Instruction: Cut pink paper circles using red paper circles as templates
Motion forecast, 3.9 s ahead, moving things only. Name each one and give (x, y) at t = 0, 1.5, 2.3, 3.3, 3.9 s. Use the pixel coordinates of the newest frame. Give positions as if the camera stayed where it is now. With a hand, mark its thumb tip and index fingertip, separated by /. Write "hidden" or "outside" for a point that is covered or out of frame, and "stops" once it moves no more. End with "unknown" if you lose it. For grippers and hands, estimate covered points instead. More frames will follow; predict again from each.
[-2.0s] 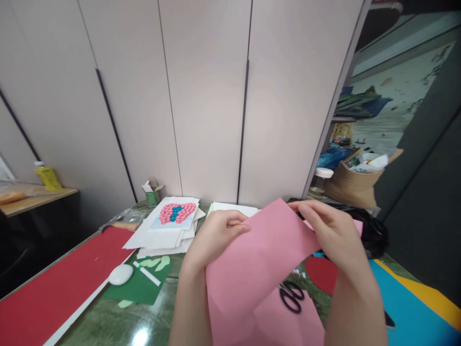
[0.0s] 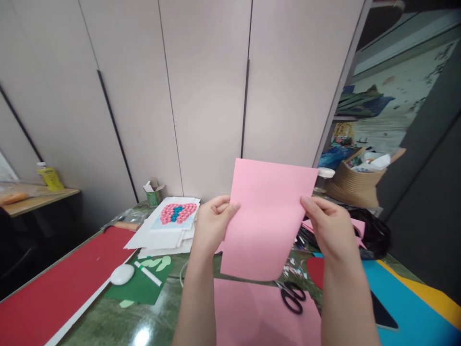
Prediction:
pink paper sheet: (267, 219) (261, 212) (262, 217) (266, 206) (261, 202)
right hand: (301, 200)/(298, 204) (290, 206)/(289, 209) (294, 204)/(293, 209) (299, 204)/(297, 205) (292, 205)/(292, 209)

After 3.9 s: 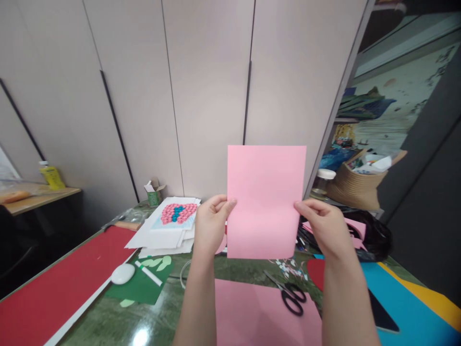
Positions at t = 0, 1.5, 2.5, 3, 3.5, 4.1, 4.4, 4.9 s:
pink paper sheet: (264, 202) (279, 197) (269, 187) (267, 184) (262, 179) (261, 179) (258, 181) (280, 190)
left hand: (237, 200)/(239, 200) (248, 208)/(239, 186) (240, 201)/(238, 194) (237, 201)/(239, 197) (235, 199)/(236, 197) (234, 198)/(235, 196) (233, 199)/(233, 196) (248, 208)/(247, 202)
right hand: (295, 205)/(294, 209) (306, 200)/(307, 203) (296, 204)/(297, 209) (293, 207)/(292, 210) (292, 207)/(292, 215) (291, 210)/(291, 217) (288, 211)/(287, 218) (301, 200)/(299, 203)

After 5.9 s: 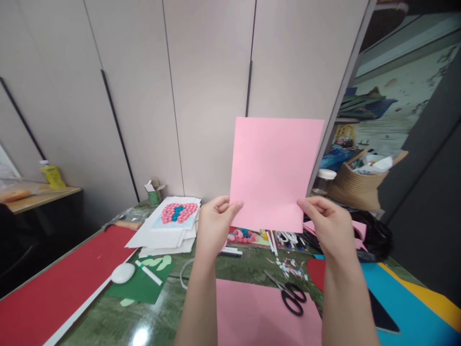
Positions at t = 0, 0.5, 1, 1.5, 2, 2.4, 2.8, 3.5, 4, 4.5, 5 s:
pink paper sheet: (273, 175) (268, 170) (269, 169) (262, 172) (262, 169) (258, 168) (256, 167) (257, 159) (263, 170) (259, 163) (274, 184)
left hand: (242, 203)/(243, 199) (242, 201)/(242, 199) (241, 201)/(240, 197) (240, 203)/(239, 199) (239, 201)/(237, 198) (237, 200)/(236, 197) (236, 199)/(236, 198) (236, 198)/(235, 195) (242, 200)/(241, 196) (235, 199)/(234, 195) (240, 204)/(233, 190)
right hand: (299, 203)/(298, 205) (297, 203)/(296, 206) (293, 205)/(293, 209) (293, 207)/(292, 212) (292, 208)/(293, 214) (294, 205)/(291, 212) (295, 204)/(293, 209) (295, 203)/(297, 209) (302, 200)/(301, 212) (298, 206)/(306, 226) (293, 203)/(291, 206)

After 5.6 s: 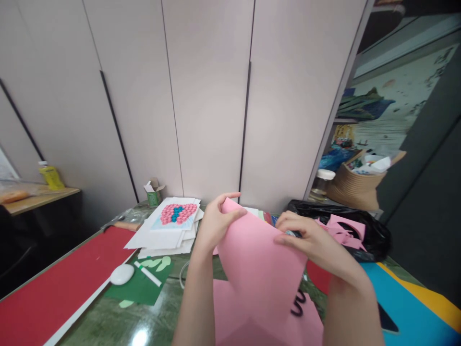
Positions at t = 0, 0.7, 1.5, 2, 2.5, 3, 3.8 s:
pink paper sheet: (261, 264) (267, 254) (263, 244) (261, 236) (262, 243) (262, 247) (267, 246)
left hand: (243, 211)/(240, 194) (252, 209)/(245, 217) (253, 209)/(247, 216) (254, 209)/(252, 211) (261, 213)/(259, 216) (263, 210)/(262, 213) (260, 208)/(262, 211)
right hand: (274, 236)/(280, 247) (292, 223)/(288, 235) (285, 208)/(281, 191) (273, 212)/(275, 209) (273, 209)/(275, 211) (273, 211)/(275, 212) (278, 211)/(279, 214)

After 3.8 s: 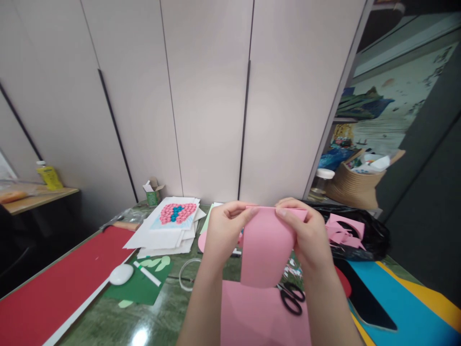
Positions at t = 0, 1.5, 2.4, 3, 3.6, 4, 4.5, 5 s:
pink paper sheet: (266, 246) (259, 243) (259, 255) (258, 256) (257, 250) (256, 252) stops
left hand: (258, 208)/(260, 210) (256, 210)/(258, 214) (266, 222)/(269, 225) stops
right hand: (277, 210)/(278, 214) (274, 212)/(276, 215) (275, 221)/(274, 227) (275, 220)/(272, 224) (273, 221)/(273, 228) stops

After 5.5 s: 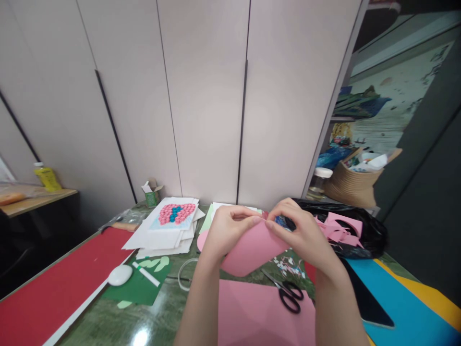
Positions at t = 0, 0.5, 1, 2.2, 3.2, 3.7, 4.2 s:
pink paper sheet: (254, 248) (254, 248) (254, 253) (257, 234) (257, 240) (254, 236) (256, 241)
left hand: (261, 219)/(264, 220) (261, 221)/(265, 222) (260, 222)/(261, 229) (247, 207)/(247, 212) (246, 209)/(243, 215) stops
right hand: (270, 221)/(271, 227) (271, 221)/(273, 228) (266, 220)/(267, 226) (277, 209)/(277, 211) (288, 208)/(293, 217) (277, 209)/(277, 215) (277, 208)/(277, 213)

